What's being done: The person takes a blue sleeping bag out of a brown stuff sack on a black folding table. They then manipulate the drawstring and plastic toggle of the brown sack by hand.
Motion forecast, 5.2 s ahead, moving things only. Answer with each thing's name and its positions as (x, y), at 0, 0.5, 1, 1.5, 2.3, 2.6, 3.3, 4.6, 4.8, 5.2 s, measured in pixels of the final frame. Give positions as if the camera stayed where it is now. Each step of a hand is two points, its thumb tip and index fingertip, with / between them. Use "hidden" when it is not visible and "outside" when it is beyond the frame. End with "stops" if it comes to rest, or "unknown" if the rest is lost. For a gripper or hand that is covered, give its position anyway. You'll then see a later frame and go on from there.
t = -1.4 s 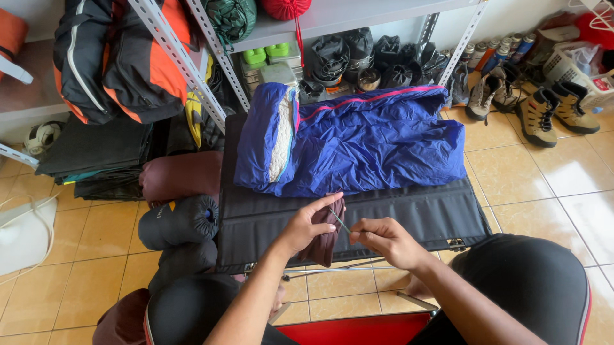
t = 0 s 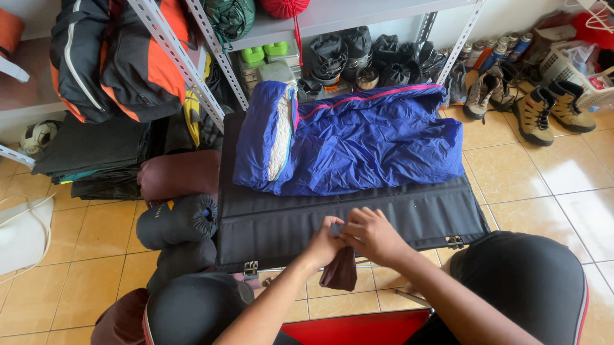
brown drawstring stuff sack: (340, 259) (342, 239) (340, 229) (346, 223) (329, 205) (323, 205) (330, 207) (341, 211) stops
left hand: (348, 243)/(342, 226) (347, 223)/(357, 210) (347, 234)/(352, 198) (345, 237)/(346, 188) (326, 211)/(323, 179) (319, 209)/(318, 178) (338, 216)/(319, 177) (349, 222)/(338, 193) (348, 218)/(347, 193) (345, 219)/(347, 194)
right hand: (343, 238)/(347, 236) (352, 223)/(355, 227) (346, 238)/(344, 240) (347, 224)/(341, 227) (334, 241)/(336, 255) (338, 239)/(340, 254) (338, 231)/(334, 243) (341, 231)/(341, 230) (340, 230)/(338, 233) (342, 226)/(348, 228)

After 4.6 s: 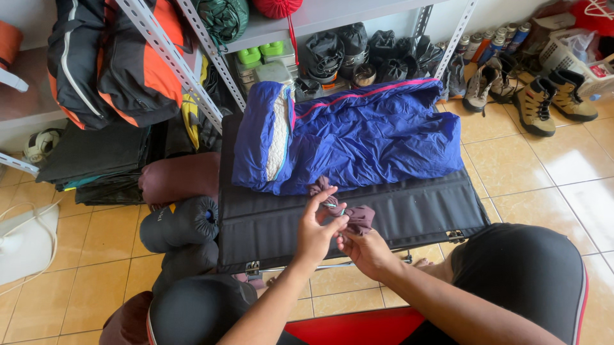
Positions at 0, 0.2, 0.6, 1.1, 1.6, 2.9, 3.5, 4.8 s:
brown drawstring stuff sack: (340, 208) (339, 208) (335, 208) (338, 210) (338, 216) (339, 215) (338, 217) (327, 206)
left hand: (347, 218)/(336, 190) (347, 215)/(345, 190) (344, 216)/(344, 191) (336, 223)/(349, 199) (340, 229)/(340, 192) (340, 231)/(344, 190) (342, 231)/(344, 191) (334, 205)/(315, 175)
right hand: (341, 228)/(340, 228) (339, 228)/(338, 230) (341, 223)/(347, 225) (343, 222)/(343, 221) (345, 219)/(342, 217) (340, 226)/(346, 223) (344, 224)/(345, 224) (352, 219)/(342, 204)

